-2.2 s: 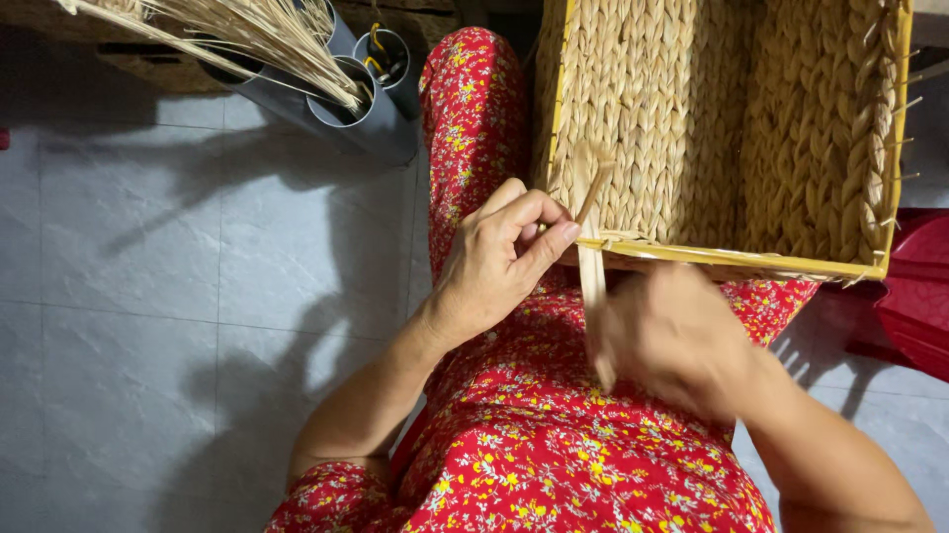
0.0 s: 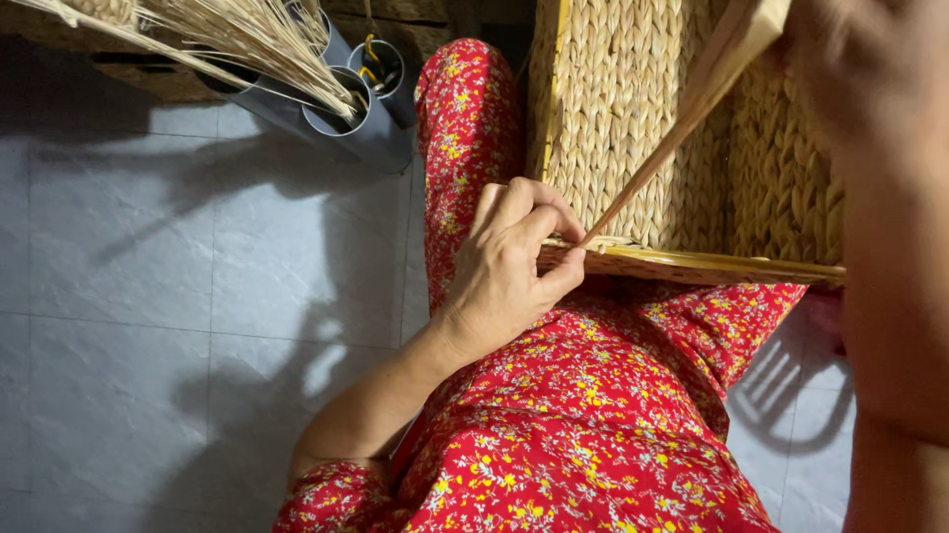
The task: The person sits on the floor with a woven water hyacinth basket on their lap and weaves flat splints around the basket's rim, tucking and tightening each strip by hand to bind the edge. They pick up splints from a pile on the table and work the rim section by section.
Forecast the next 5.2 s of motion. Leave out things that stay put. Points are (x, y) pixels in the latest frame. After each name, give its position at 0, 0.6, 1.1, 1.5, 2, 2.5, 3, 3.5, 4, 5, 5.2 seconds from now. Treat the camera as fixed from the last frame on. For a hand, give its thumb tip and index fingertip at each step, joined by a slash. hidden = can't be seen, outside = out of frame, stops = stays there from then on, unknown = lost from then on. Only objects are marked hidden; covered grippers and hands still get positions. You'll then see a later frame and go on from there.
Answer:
flat water hyacinth strip: (697, 107) (696, 98) (630, 109) (595, 157) (600, 389) (694, 401) (726, 119) (734, 93) (708, 118) (706, 136) (697, 178)
left hand: (579, 251)/(568, 239) (567, 251)/(561, 229) (581, 259)/(572, 231) (574, 237)/(565, 232) (579, 237)/(566, 233) (577, 260)/(586, 239) (591, 264)/(582, 239) (598, 249)/(588, 232) (582, 244)/(575, 239) (581, 253)/(580, 233) (576, 256)/(571, 235)
right hand: outside (653, 88)/(639, 122) (610, 156)/(604, 163) (597, 276)/(600, 266) (647, 346)/(623, 324) (775, 440)/(741, 429) (899, 12)/(866, 20) outside/(819, 20) (713, 85)/(676, 110) (698, 108)/(673, 133) (678, 133)/(658, 143)

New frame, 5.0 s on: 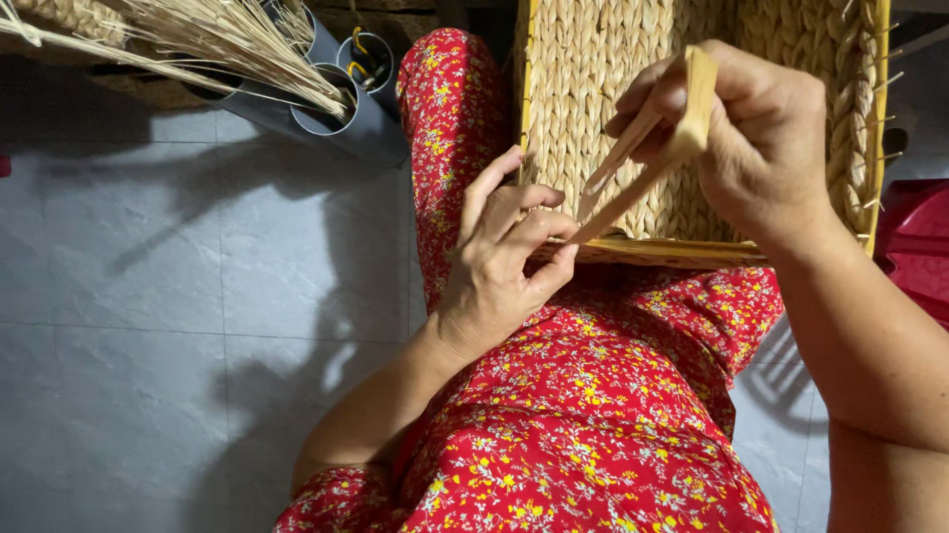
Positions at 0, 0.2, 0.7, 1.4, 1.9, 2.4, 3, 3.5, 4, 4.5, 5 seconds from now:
flat water hyacinth strip: (692, 118) (685, 164) (589, 112) (629, 96) (682, 108) (630, 136) (694, 124) (608, 107) (606, 122) (610, 351) (694, 388)
left hand: (569, 248)/(566, 227) (566, 250)/(558, 230) (563, 245)/(556, 220) (574, 254)/(562, 232) (563, 249)/(553, 224) (565, 241)/(551, 232) (571, 255)/(563, 239) (572, 237)/(557, 231) (566, 225)/(555, 223) stops
right hand: (679, 90)/(656, 117) (658, 119)/(639, 130) (592, 89)/(579, 133) (599, 142)/(589, 158) (587, 205)/(583, 186) (576, 224)/(564, 194) (593, 237)/(575, 215) (628, 220)/(608, 172) (578, 256)/(581, 246) (680, 473)/(687, 464) (707, 421)/(675, 384)

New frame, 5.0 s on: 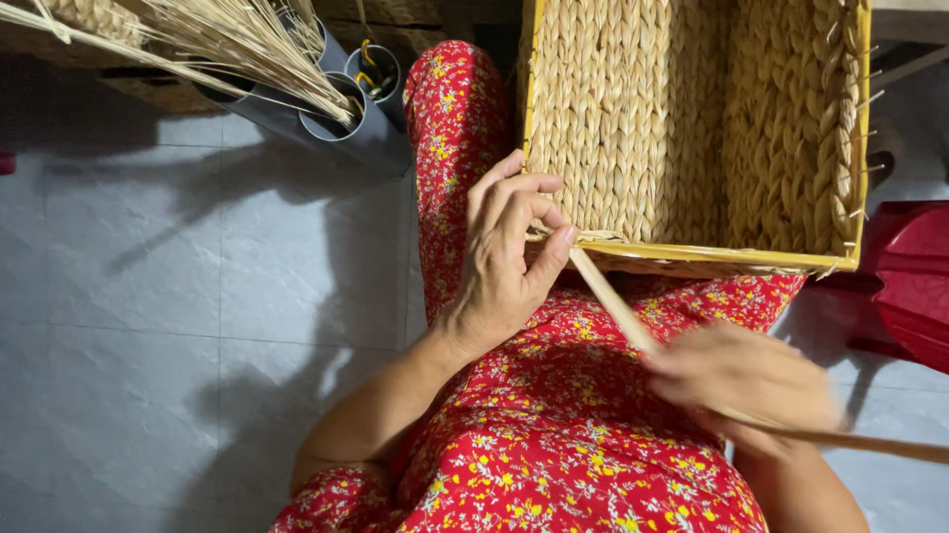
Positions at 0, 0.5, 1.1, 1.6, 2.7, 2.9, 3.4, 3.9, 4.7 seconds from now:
woven water hyacinth basket: (695, 124) (696, 109) (717, 39) (746, 27) (713, 125) (715, 123) (703, 134) (704, 139) (698, 141)
flat water hyacinth strip: (690, 385) (736, 371) outside outside (769, 96) (674, 82) (649, 144) (678, 163) (653, 170)
left hand: (572, 226)/(555, 217) (557, 234)/(580, 228) (697, 270)/(702, 252) (701, 264)/(711, 247) (603, 264)/(577, 222) (599, 245)/(584, 237) (583, 240)/(581, 225) (590, 251)/(592, 231) (577, 257)/(569, 227)
right hand: (702, 417)/(671, 382) (845, 418)/(802, 400) outside outside (861, 3)/outside outside (656, 122)/(634, 151) (649, 137)/(631, 156) (614, 146)/(601, 177)

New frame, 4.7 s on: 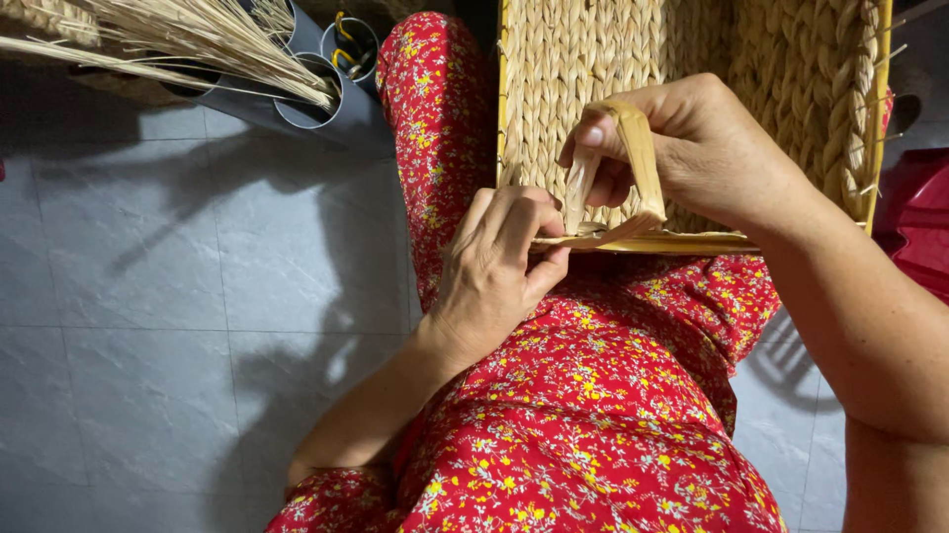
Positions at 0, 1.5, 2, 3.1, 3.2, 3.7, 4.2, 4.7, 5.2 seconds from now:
woven water hyacinth basket: (688, 116) (687, 106) (694, 105) (696, 101) (703, 98) (697, 89) (690, 96) (684, 104) (685, 105)
flat water hyacinth strip: (639, 151) (595, 132) (616, 319) (714, 388) (711, 399) (593, 51) (709, 76) (661, 147) (607, 143)
left hand: (561, 248)/(548, 219) (559, 234)/(549, 226) (562, 235)/(553, 227) (556, 240)/(590, 231) (565, 234)/(604, 229) (587, 209)/(576, 211) (589, 226)/(578, 218) (578, 237)/(565, 225) (571, 243)/(562, 195)
right hand: (594, 126)/(583, 160) (608, 300)/(601, 291) (748, 481)/(726, 470) (739, 428)/(699, 391) (747, 428)/(699, 407) outside unknown

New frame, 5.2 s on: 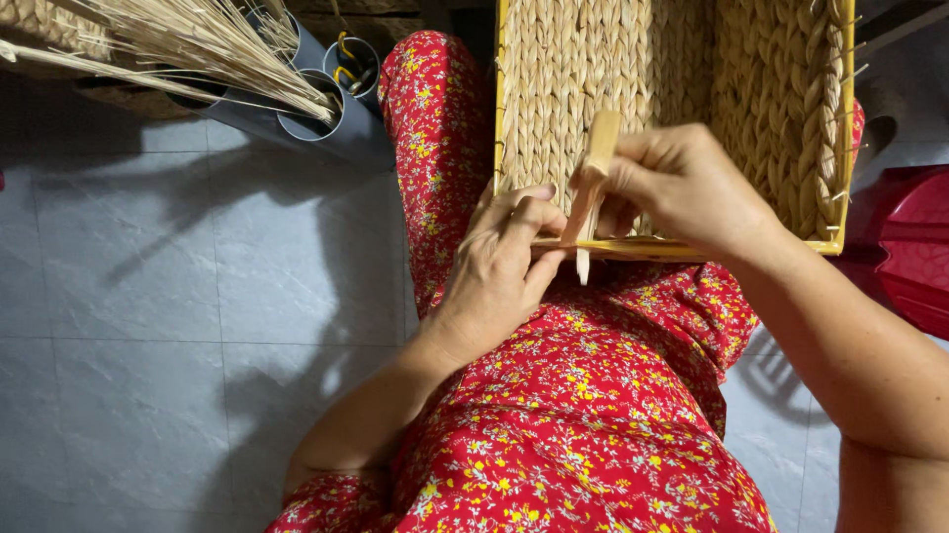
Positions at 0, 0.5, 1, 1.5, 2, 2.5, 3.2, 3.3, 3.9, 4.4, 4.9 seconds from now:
flat water hyacinth strip: (599, 155) (572, 149) (622, 397) (724, 367) (696, 185) (668, 85) (675, 108) (675, 105) (620, 176) (582, 265) (566, 390)
left hand: (565, 252)/(556, 204) (559, 230)/(549, 226) (564, 228)/(554, 219) (568, 252)/(575, 239) (570, 253)/(576, 233) (585, 239)/(572, 223) (578, 238)/(568, 211) (577, 240)/(566, 216) (576, 238)/(570, 220) (580, 226)/(564, 218) (577, 226)/(560, 221)
right hand: (601, 168)/(585, 183) (589, 272)/(590, 255) (664, 389)/(624, 365) (663, 352)/(636, 327) (749, 136)/(723, 157) outside (691, 68)/(652, 100) (686, 67)/(652, 102) (605, 164)/(613, 161) (590, 355)/(610, 340) (582, 312)/(559, 298)

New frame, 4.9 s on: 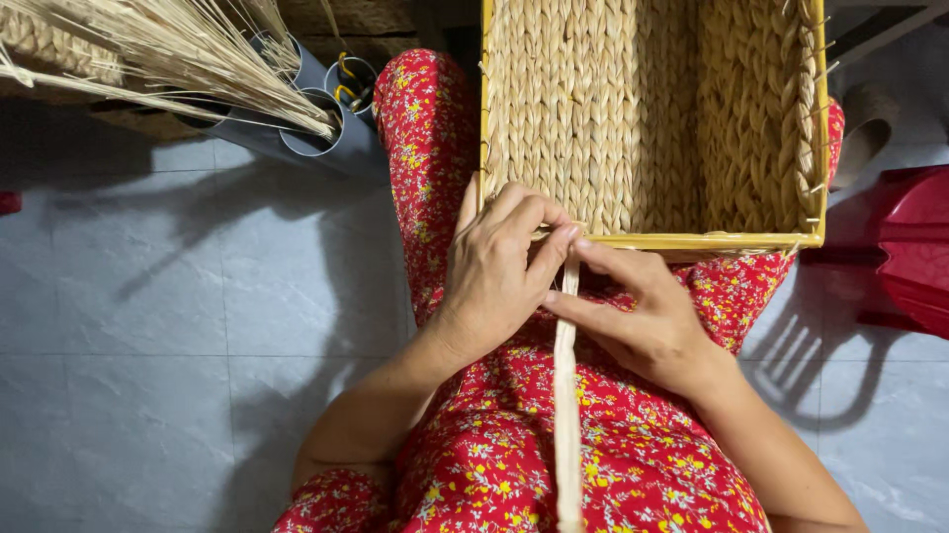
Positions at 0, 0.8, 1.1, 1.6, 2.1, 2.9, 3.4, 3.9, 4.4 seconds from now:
flat water hyacinth strip: (566, 392) (777, 182) (646, 157) (639, 194) (632, 308) (808, 249) (656, 198) (637, 277) (632, 285)
left hand: (572, 229)/(556, 224) (569, 248)/(600, 230) (598, 256)/(606, 228) (587, 254)/(603, 227) (579, 256)/(588, 235) (585, 267)/(602, 262) (613, 255)/(614, 241) (616, 254)/(611, 244) (597, 199)/(623, 150)
right hand: (582, 315)/(557, 301) (743, 179)/(710, 182) (766, 183)/(760, 150) (639, 281)/(652, 217) (655, 349)/(651, 354) (887, 296)/(808, 275) (654, 289)/(650, 241) (657, 309)/(650, 313) (665, 315)/(657, 325)

